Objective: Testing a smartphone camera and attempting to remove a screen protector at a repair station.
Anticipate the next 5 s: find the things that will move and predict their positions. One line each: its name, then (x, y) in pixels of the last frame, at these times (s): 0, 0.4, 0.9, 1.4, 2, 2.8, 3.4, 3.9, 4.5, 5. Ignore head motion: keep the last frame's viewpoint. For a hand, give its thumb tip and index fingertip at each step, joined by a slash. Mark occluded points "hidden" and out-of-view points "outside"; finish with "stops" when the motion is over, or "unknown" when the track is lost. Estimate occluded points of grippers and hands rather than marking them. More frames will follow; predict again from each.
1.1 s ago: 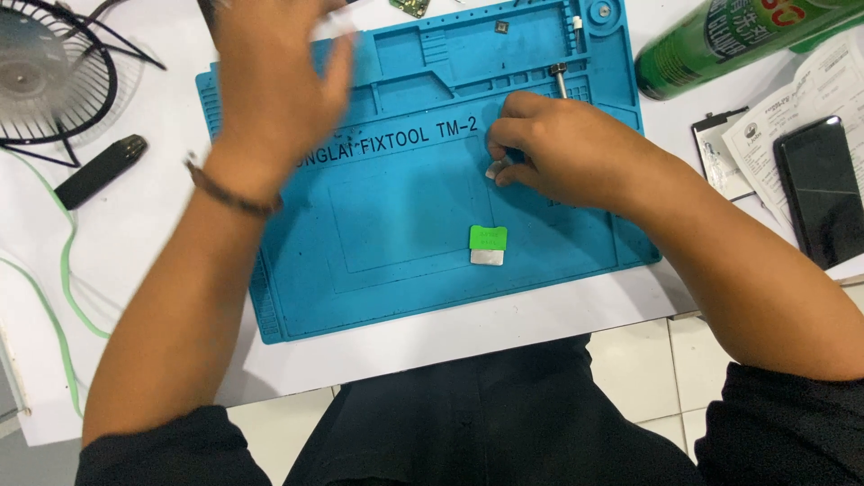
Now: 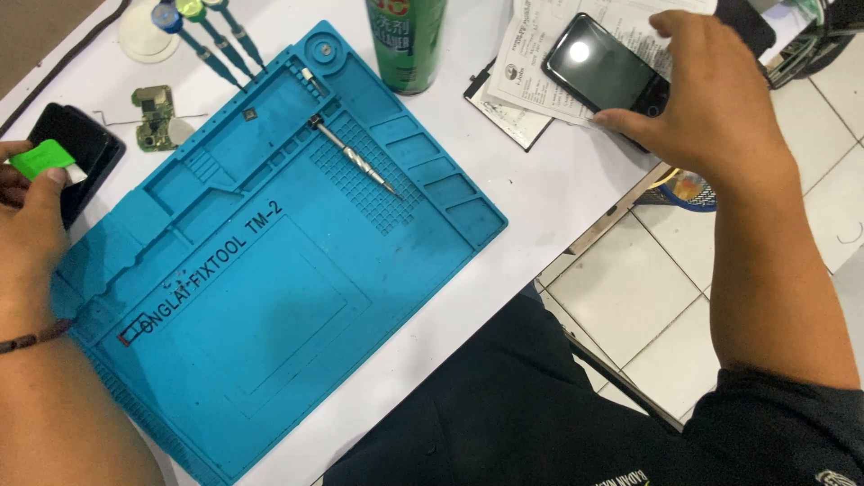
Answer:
black smartphone in case: (605, 72) (630, 58) (314, 196) (163, 203) (217, 199) (219, 205) (222, 204) (205, 209) stops
left hand: (50, 172)/(29, 150) (65, 196)/(27, 169) (290, 309)/(285, 212) (82, 263)/(127, 188) (142, 272)/(143, 185) (145, 279)/(136, 187) (172, 264)/(135, 192) (140, 272)/(126, 191) (128, 281)/(118, 198) (142, 277)/(116, 200)
right hand: (600, 119)/(653, 24) (624, 114)/(689, 10) (346, 267)/(363, 127) (240, 274)/(194, 172) (276, 257)/(219, 181) (273, 266)/(218, 187) (270, 268)/(214, 186) (259, 273)/(200, 172) (259, 284)/(197, 183) (268, 283)/(207, 181)

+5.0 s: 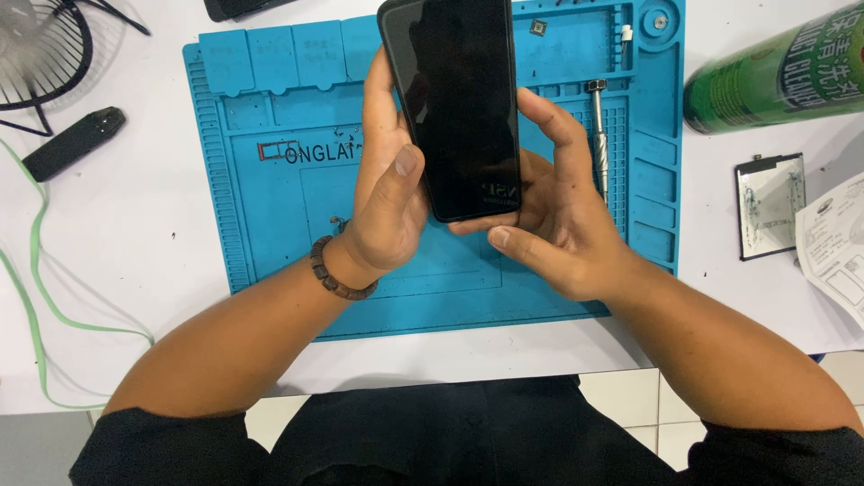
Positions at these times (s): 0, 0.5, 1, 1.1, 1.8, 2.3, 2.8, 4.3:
black smartphone in case: (455, 105) (460, 109) (463, 109) (464, 110) (459, 116) (464, 112) (474, 110) (484, 110)
left hand: (412, 153)/(401, 38) (417, 154)/(411, 32) (443, 159)/(410, 33) (450, 162)/(409, 34) (463, 177)/(408, 37) (470, 182)/(403, 36) (476, 186)/(408, 33) (447, 161)/(408, 38)
right hand: (487, 234)/(523, 98) (488, 236)/(529, 98) (490, 234)/(531, 98) (490, 234)/(532, 98) (485, 235)/(526, 110) (491, 234)/(533, 106) (500, 230)/(535, 92) (508, 216)/(527, 103)

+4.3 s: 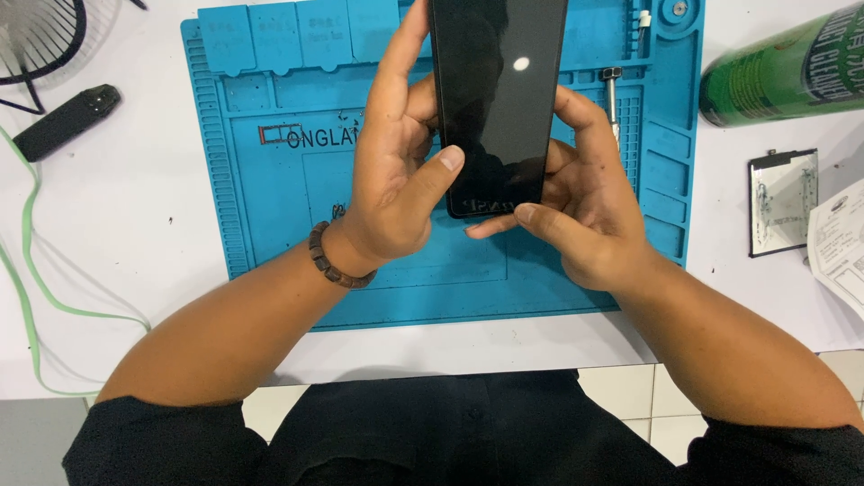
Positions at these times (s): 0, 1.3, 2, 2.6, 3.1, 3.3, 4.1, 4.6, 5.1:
black smartphone in case: (497, 94) (593, 171) (640, 230) (658, 245) (634, 236) (636, 244) (656, 243) stops
left hand: (458, 147)/(419, 15) (588, 284)/(516, 34) (594, 259)/(629, 135) (610, 290)/(644, 147) (595, 300)/(605, 166) (603, 308)/(617, 179) (624, 324)/(634, 179) stops
right hand: (518, 206)/(541, 88) (580, 277)/(637, 141) (620, 312)/(689, 216) (635, 332)/(695, 230) (601, 307)/(676, 225) (601, 312)/(679, 230) (607, 312)/(694, 233) (607, 316)/(695, 236) (610, 319)/(688, 233)

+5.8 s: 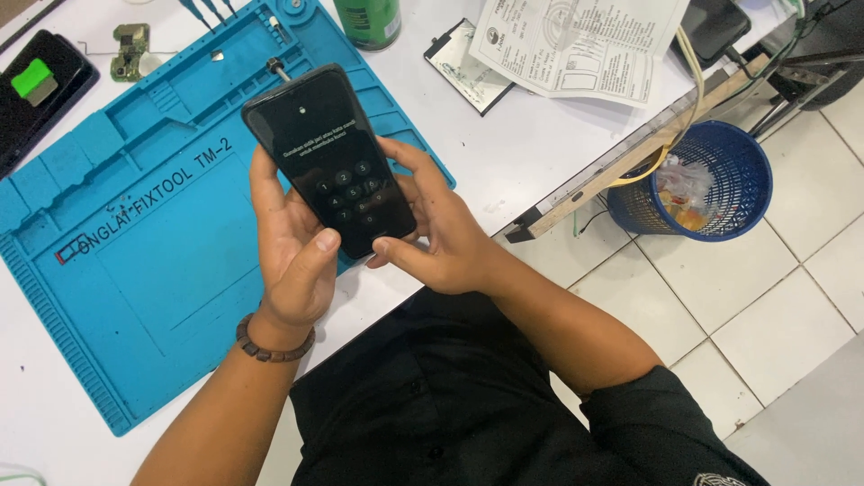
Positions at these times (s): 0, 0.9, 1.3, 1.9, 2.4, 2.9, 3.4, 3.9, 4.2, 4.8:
black smartphone in case: (331, 162) (318, 165) (323, 168) (323, 164) (314, 162) (97, 21) (168, 69) (152, 62) (144, 68) (156, 60)
left hand: (330, 231)/(280, 126) (288, 219)/(255, 121) (309, 189)/(285, 99) (290, 217)/(268, 125) (288, 213)/(261, 112) (84, 97)/outside (190, 122)/(95, 44) (166, 111)/(88, 40) (169, 114)/(84, 39) (182, 115)/(64, 26)
right hand: (370, 243)/(376, 141) (375, 267)/(359, 141) (387, 262)/(359, 147) (381, 261)/(362, 148) (363, 255)/(356, 136) (199, 143)/outside (234, 145)/(211, 31) (232, 133)/(199, 28) (230, 140)/(188, 34) (247, 145)/(214, 43)

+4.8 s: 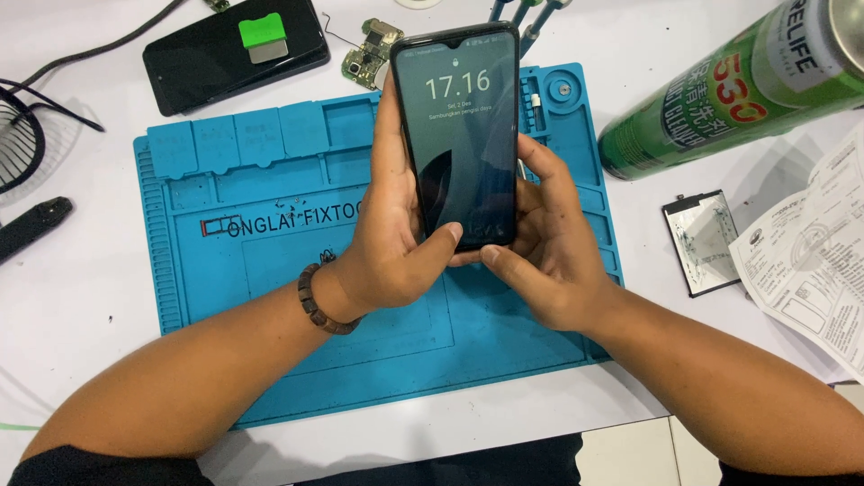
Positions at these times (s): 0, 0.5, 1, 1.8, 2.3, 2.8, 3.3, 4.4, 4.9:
black smartphone in case: (459, 138) (461, 139) (458, 143) (457, 145) (462, 143) (463, 143) (462, 143) (467, 144) (481, 164)
left hand: (461, 212)/(400, 73) (447, 192)/(394, 78) (445, 189)/(396, 79) (453, 197)/(395, 81) (475, 210)/(398, 74) (447, 204)/(400, 79) (451, 214)/(398, 82) (445, 231)/(392, 102) (455, 278)/(396, 139)
right hand: (485, 248)/(515, 139) (485, 250)/(516, 142) (484, 248)/(512, 143) (482, 242)/(506, 145) (487, 240)/(511, 144) (486, 244)/(509, 143) (486, 244)/(514, 143) (474, 254)/(532, 134) (470, 273)/(552, 154)

